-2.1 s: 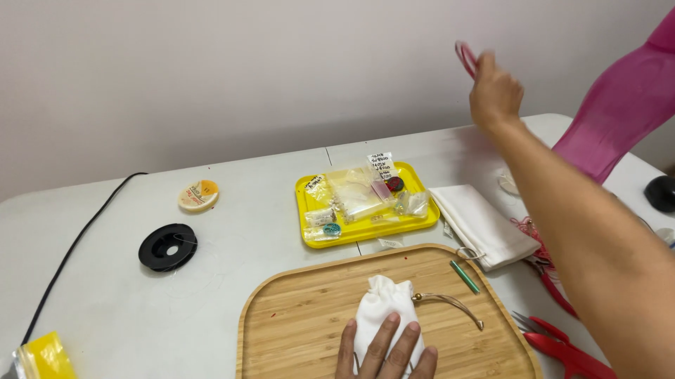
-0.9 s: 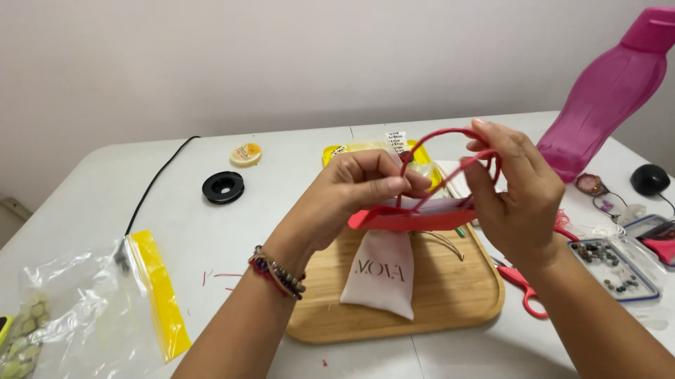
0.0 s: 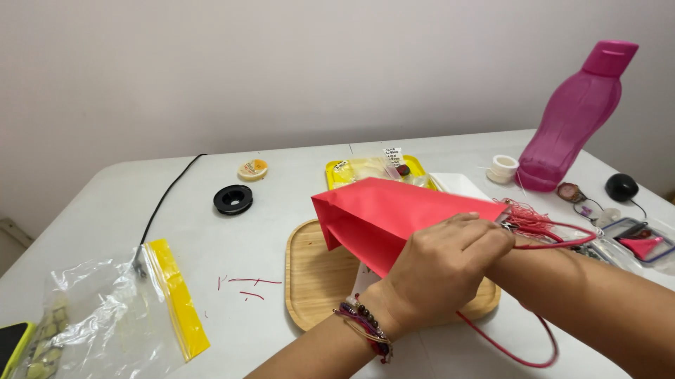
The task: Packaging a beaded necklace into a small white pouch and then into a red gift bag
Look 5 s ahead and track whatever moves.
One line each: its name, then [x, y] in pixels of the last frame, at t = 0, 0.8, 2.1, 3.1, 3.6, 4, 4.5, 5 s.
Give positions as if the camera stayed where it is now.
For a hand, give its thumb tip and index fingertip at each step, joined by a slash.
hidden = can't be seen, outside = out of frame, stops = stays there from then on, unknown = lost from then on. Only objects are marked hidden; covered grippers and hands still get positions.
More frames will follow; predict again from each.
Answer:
red paper gift bag: [395, 219] [374, 237] [354, 203] [399, 229] [397, 219] [396, 214] [393, 223] [388, 224]
white drawstring pouch with lettering: [366, 280] hidden [494, 90] [381, 175] hidden hidden hidden hidden
left hand: [481, 243]/[508, 245] [354, 180]/[347, 166] [289, 161]/[317, 115] [338, 173]/[370, 132] [337, 154]/[311, 115] [396, 219]/[314, 146] [366, 302]/[322, 241] [364, 302]/[341, 252]
right hand: [344, 214]/[339, 217] [429, 287]/[398, 305] [541, 89]/[544, 31] [412, 145]/[362, 166] [489, 198]/[461, 82] [403, 216]/[415, 159] [445, 146]/[465, 113] [350, 164]/[351, 180]

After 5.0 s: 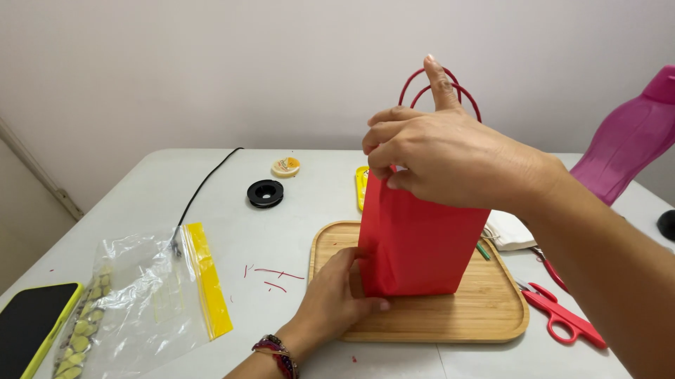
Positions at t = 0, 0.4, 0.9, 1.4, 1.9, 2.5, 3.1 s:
red paper gift bag: [420, 232] [445, 234] [459, 237] [448, 244] [425, 219] [436, 220] [404, 214]
left hand: [387, 305]/[368, 254] [367, 280]/[367, 259] [371, 288]/[382, 284] [428, 248]/[423, 199] [431, 175]/[428, 165] [509, 178]/[448, 141] [398, 196]/[392, 188]
right hand: [391, 170]/[389, 185] [403, 163]/[395, 174] [435, 154]/[426, 164] [484, 255]/[503, 205] [460, 165]/[460, 153] [433, 212]/[446, 177] [413, 213]/[417, 195]

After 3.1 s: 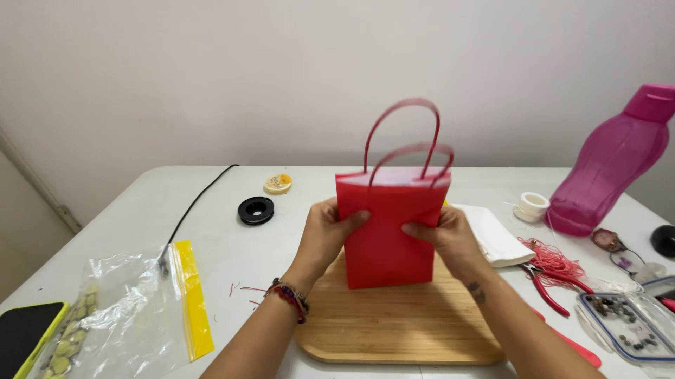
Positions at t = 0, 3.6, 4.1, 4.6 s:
left hand: [381, 214]/[376, 206] [315, 266]/[309, 271] [315, 267]/[309, 272] [312, 259]/[309, 264]

